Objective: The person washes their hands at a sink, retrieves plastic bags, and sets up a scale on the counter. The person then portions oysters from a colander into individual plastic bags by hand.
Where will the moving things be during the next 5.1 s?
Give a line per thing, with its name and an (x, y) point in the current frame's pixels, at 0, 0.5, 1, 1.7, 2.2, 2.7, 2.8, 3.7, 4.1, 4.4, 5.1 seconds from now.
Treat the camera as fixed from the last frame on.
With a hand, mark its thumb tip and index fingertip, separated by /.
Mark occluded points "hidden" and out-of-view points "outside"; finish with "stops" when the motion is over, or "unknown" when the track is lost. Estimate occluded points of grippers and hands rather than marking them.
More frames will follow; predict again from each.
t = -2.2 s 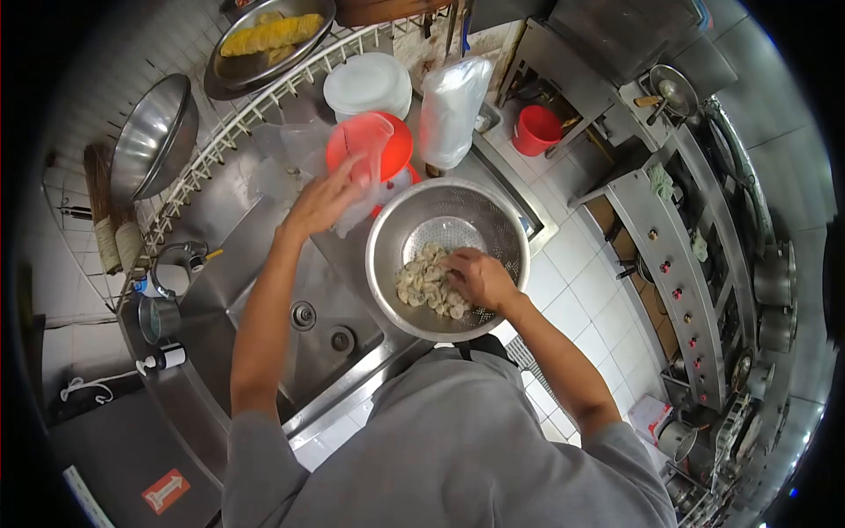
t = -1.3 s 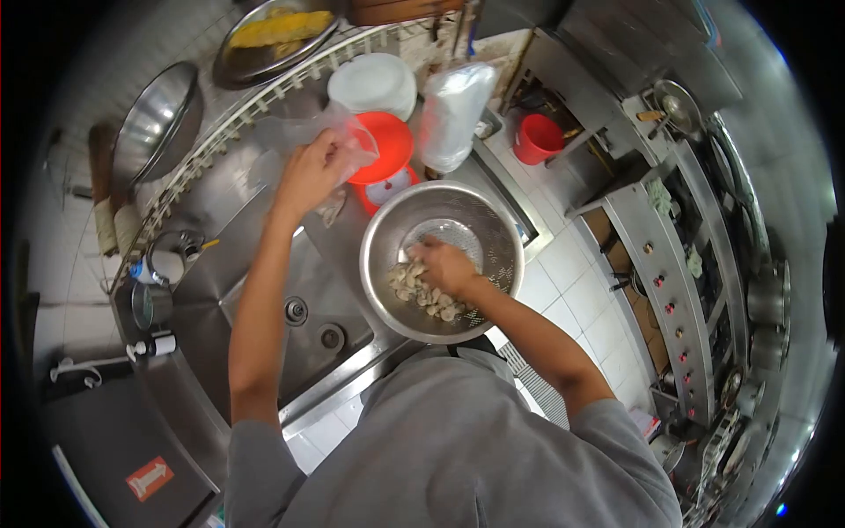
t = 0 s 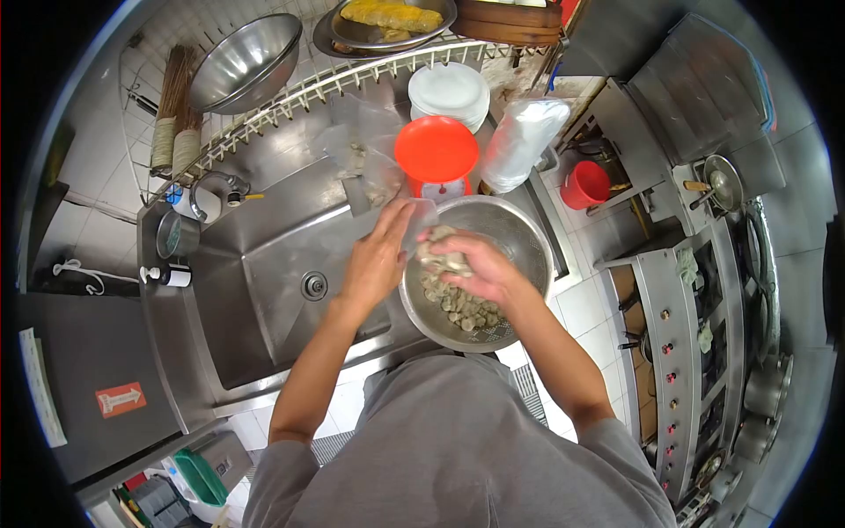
clear plastic bag: (412, 231) (392, 226) (379, 236) (391, 240) (367, 220) (426, 124) (436, 131) (435, 125) (441, 145) (425, 134) (423, 136)
handful of raw oysters: (442, 253) (390, 241) hidden hidden hidden hidden hidden hidden hidden hidden hidden
handful of raw oysters: hidden hidden (465, 283) (417, 244) hidden hidden hidden hidden hidden hidden hidden
raw oyster: hidden hidden hidden hidden hidden hidden hidden (497, 281) (487, 176) hidden hidden
left hand: (400, 256)/(410, 205) (381, 248)/(382, 199) (370, 253)/(361, 217) (388, 260)/(373, 215) (362, 239)/(348, 193) (425, 134)/(405, 88) (436, 139)/(416, 96) (424, 122)/(417, 108) (426, 161)/(425, 120) (423, 147)/(413, 107) (416, 136)/(412, 106)
right hand: (436, 247)/(425, 241) (413, 223)/(408, 221) (465, 299)/(460, 273) (418, 221)/(412, 215) (457, 245)/(448, 228) (483, 316)/(480, 287) (485, 318)/(479, 287) (499, 287)/(497, 270) (478, 189)/(470, 172) (434, 124)/(431, 105) (429, 124)/(422, 108)

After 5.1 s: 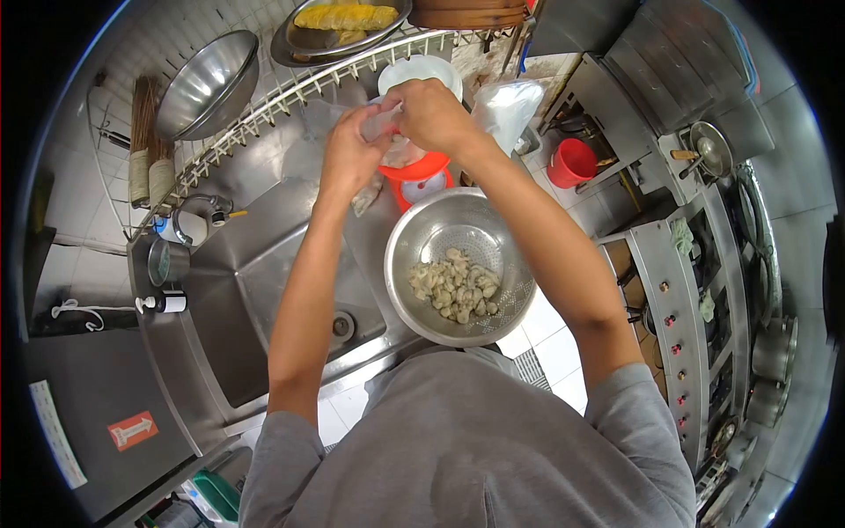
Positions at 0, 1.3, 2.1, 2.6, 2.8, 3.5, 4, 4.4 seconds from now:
clear plastic bag: (393, 135) (400, 133) (399, 134) (401, 134) (400, 134) (310, 215) (355, 126) (367, 121)
left hand: (386, 135)/(379, 106) (387, 140)/(376, 111) (383, 137)/(379, 108) (395, 146)/(385, 117) (398, 144)/(392, 122) (296, 180)/(300, 170) (347, 115)/(349, 102) (358, 120)/(359, 105)
right hand: (397, 122)/(388, 107) (463, 250)/(461, 238) (494, 195)/(493, 188) (489, 281)/(488, 269) (484, 288)/(483, 273) (471, 299)/(472, 271) (471, 311)/(480, 264) (487, 299)/(483, 270)

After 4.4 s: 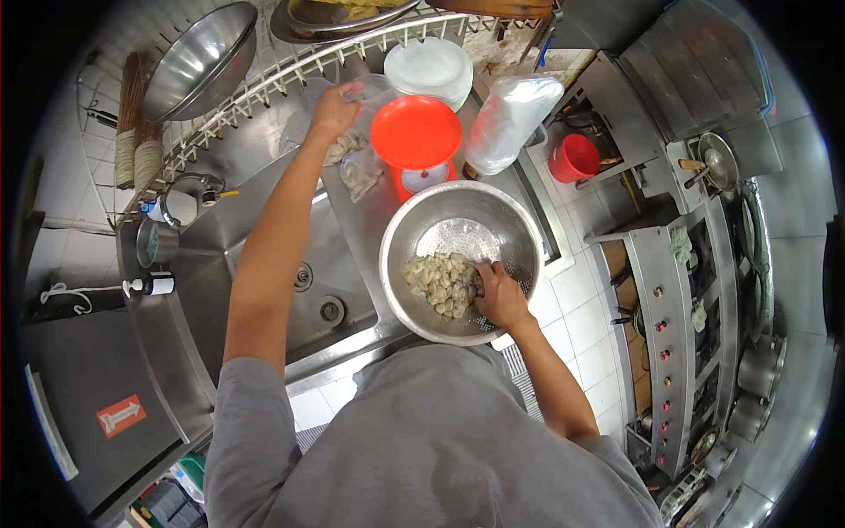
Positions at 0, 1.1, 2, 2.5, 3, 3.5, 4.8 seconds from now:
left hand: (360, 102)/(362, 85) (387, 261)/(372, 232) (531, 87)/(520, 76) (537, 61)/(529, 55) (548, 78)/(534, 70) (560, 55)/(541, 50) (557, 96)/(565, 55)
right hand: (483, 297)/(481, 267) (479, 316)/(474, 288) (467, 310)/(468, 281) (465, 307)/(466, 279) (466, 309)/(466, 282) (466, 308)/(465, 282) (475, 297)/(473, 271)

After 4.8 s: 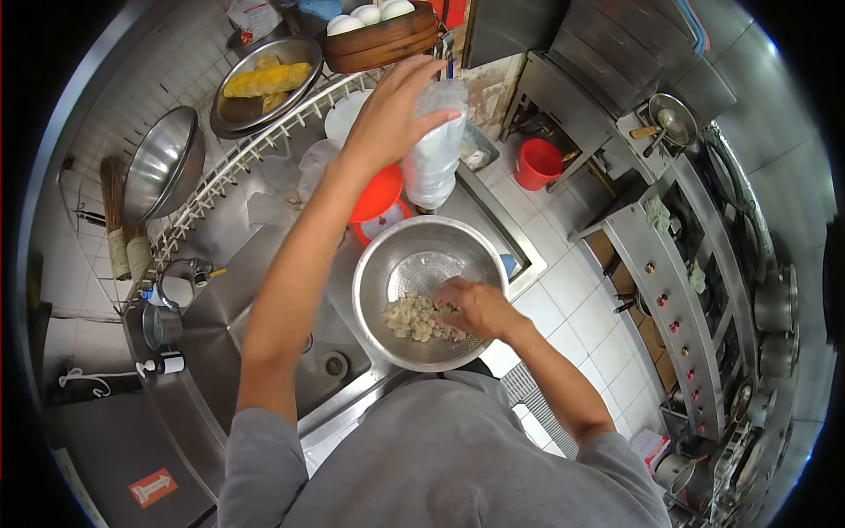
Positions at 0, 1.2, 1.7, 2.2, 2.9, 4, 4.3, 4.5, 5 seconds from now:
clear plastic bag: hidden (427, 37) (406, 134) (267, 308) (287, 282) (316, 277) (312, 279) (312, 280) (336, 283)
handful of raw oysters: hidden hidden hidden hidden (441, 288) (303, 288) (310, 288) (316, 292) hidden
handful of raw oysters: hidden hidden hidden hidden hidden hidden hidden (398, 312) (415, 284)
left hand: (454, 118)/(450, 77) (450, 183)/(389, 147) (343, 211)/(325, 165) (262, 336)/(261, 330) (292, 319)/(299, 302) (310, 296)/(294, 257) (308, 298)/(291, 261) (308, 300)/(291, 262) (334, 304)/(319, 264)
right hand: (445, 323)/(439, 300) outside (520, 116)/(508, 101) (438, 339)/(426, 295) (432, 295)/(427, 286) (328, 268)/(320, 264) (399, 323)/(383, 297) (407, 318)/(393, 303) (413, 288)/(404, 277)

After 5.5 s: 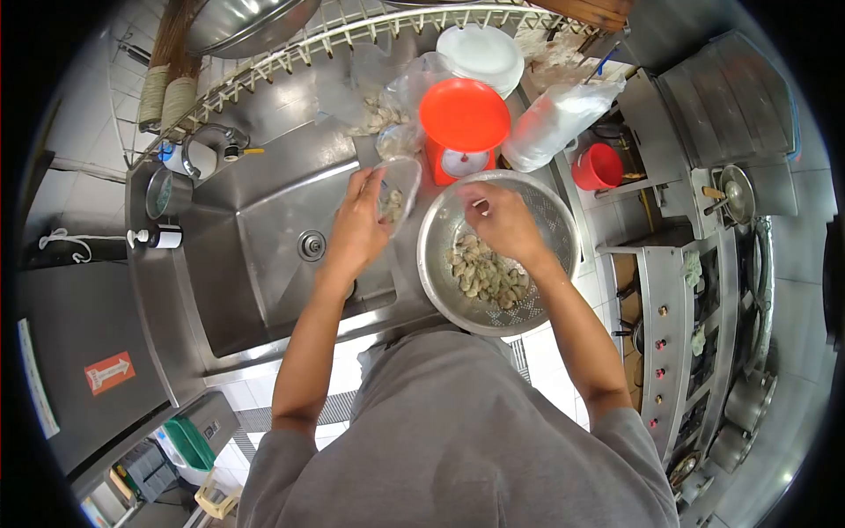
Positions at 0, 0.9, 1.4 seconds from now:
clear plastic bag: (396, 195) (412, 196) (451, 81)
left hand: (383, 220)/(381, 171) (401, 223)/(398, 176) (437, 98)/(443, 42)
right hand: (462, 218)/(459, 186) (426, 209)/(421, 194) (499, 275)/(508, 240)

